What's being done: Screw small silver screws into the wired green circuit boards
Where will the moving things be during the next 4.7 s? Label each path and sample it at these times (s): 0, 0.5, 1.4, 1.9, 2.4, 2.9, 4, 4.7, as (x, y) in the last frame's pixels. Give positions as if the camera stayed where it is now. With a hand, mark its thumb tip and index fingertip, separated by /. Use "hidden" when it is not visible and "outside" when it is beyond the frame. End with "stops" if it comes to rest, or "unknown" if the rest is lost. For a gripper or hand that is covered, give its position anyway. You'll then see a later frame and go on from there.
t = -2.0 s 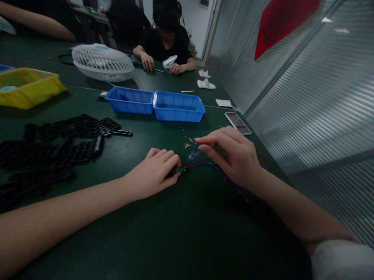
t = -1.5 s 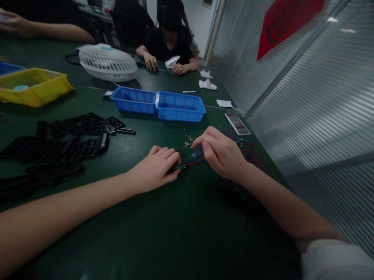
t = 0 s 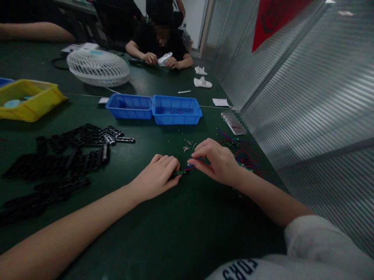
small screwdriver with clear handle: (194, 163) (194, 157) (198, 162) (199, 162) (202, 162) (194, 167) (202, 163) (233, 163)
right hand: (193, 163)/(194, 160) (199, 154)/(197, 151) (190, 164)/(197, 161) (199, 159)/(192, 155) (194, 161)/(204, 162) (199, 170)/(191, 165) (188, 165)/(200, 164) (237, 171)/(235, 163)

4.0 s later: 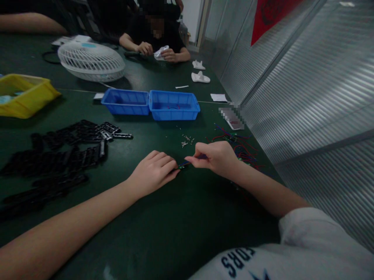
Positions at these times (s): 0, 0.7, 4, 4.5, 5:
small screwdriver with clear handle: (200, 157) (230, 156) (261, 159) (268, 160) (247, 149)
green circuit board with red and blue wires: hidden hidden hidden (247, 164) (209, 167)
right hand: (186, 159)/(198, 158) (234, 164)/(233, 156) (244, 156)/(245, 154) (246, 161)/(249, 160) (213, 168)/(213, 167)

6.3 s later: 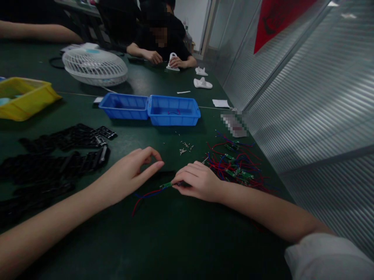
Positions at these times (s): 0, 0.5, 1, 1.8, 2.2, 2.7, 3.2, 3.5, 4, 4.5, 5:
green circuit board with red and blue wires: (167, 185) (165, 172) (164, 171) (163, 173) (164, 175) (167, 177) (167, 181) (169, 184) (170, 178) stops
black plastic housing strip: (164, 174) (165, 175) (164, 174) (163, 176) (163, 178) (168, 177) (166, 180) (167, 183) (169, 178) hidden hidden
left hand: (164, 169)/(161, 164) (158, 175)/(162, 171) (151, 172)/(160, 167) (152, 179)/(157, 176) (160, 179)/(155, 177) (161, 181)/(159, 180) (166, 184)/(161, 184) (167, 186)/(164, 181) (167, 183)/(164, 180) (167, 177)/(163, 179) (191, 158)/(188, 141)
right hand: (176, 188)/(174, 183) (177, 176)/(172, 171) (178, 174)/(170, 170) (177, 178)/(170, 175) (174, 180)/(172, 177) (171, 183)/(171, 174) (172, 184)/(173, 178) (173, 184)/(175, 178) (175, 180)/(175, 175) (177, 180)/(179, 178) (179, 182)/(179, 178)

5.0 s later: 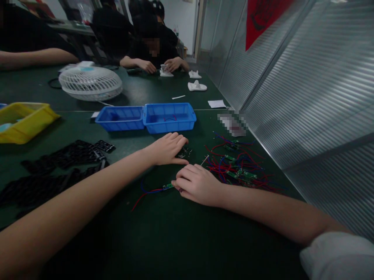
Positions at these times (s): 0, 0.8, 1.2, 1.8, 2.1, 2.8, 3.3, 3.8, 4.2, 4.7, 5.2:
left hand: (190, 163)/(186, 146) (196, 147)/(192, 144) (189, 145)/(185, 145) (177, 135)/(178, 138) (178, 137)/(175, 143) (180, 140)/(181, 139) (166, 133)/(166, 136) (177, 145)/(172, 146) (168, 146)/(159, 148) (175, 147)/(172, 149) (168, 151)/(162, 152)

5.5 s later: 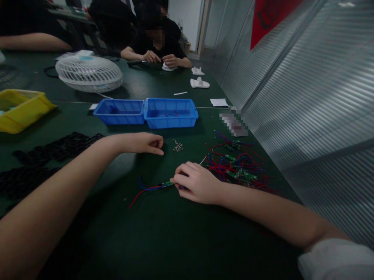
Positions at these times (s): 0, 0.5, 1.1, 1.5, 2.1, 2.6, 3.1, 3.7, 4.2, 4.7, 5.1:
left hand: (167, 152)/(161, 151) (172, 150)/(173, 144) (170, 150)/(169, 145) (173, 147)/(173, 146) (178, 147)/(177, 147) (183, 150)/(182, 149) (185, 147)/(185, 146) (172, 147)/(171, 147) (165, 188)/(166, 186) stops

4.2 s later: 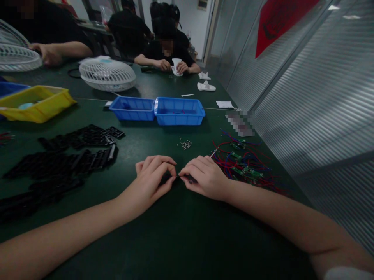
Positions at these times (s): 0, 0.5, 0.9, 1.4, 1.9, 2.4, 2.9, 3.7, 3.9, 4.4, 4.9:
small screwdriver with clear handle: (212, 155) (211, 156) (211, 156) (211, 157) (209, 148) (205, 151) (204, 151) (204, 155) (203, 155) (208, 152) (207, 153)
right hand: (185, 178)/(183, 174) (184, 180)/(183, 177) (183, 178)/(183, 176) (182, 179)/(184, 177) (182, 174)/(183, 170) (180, 176)/(181, 171) (179, 173)/(181, 171) (180, 182)/(184, 180) stops

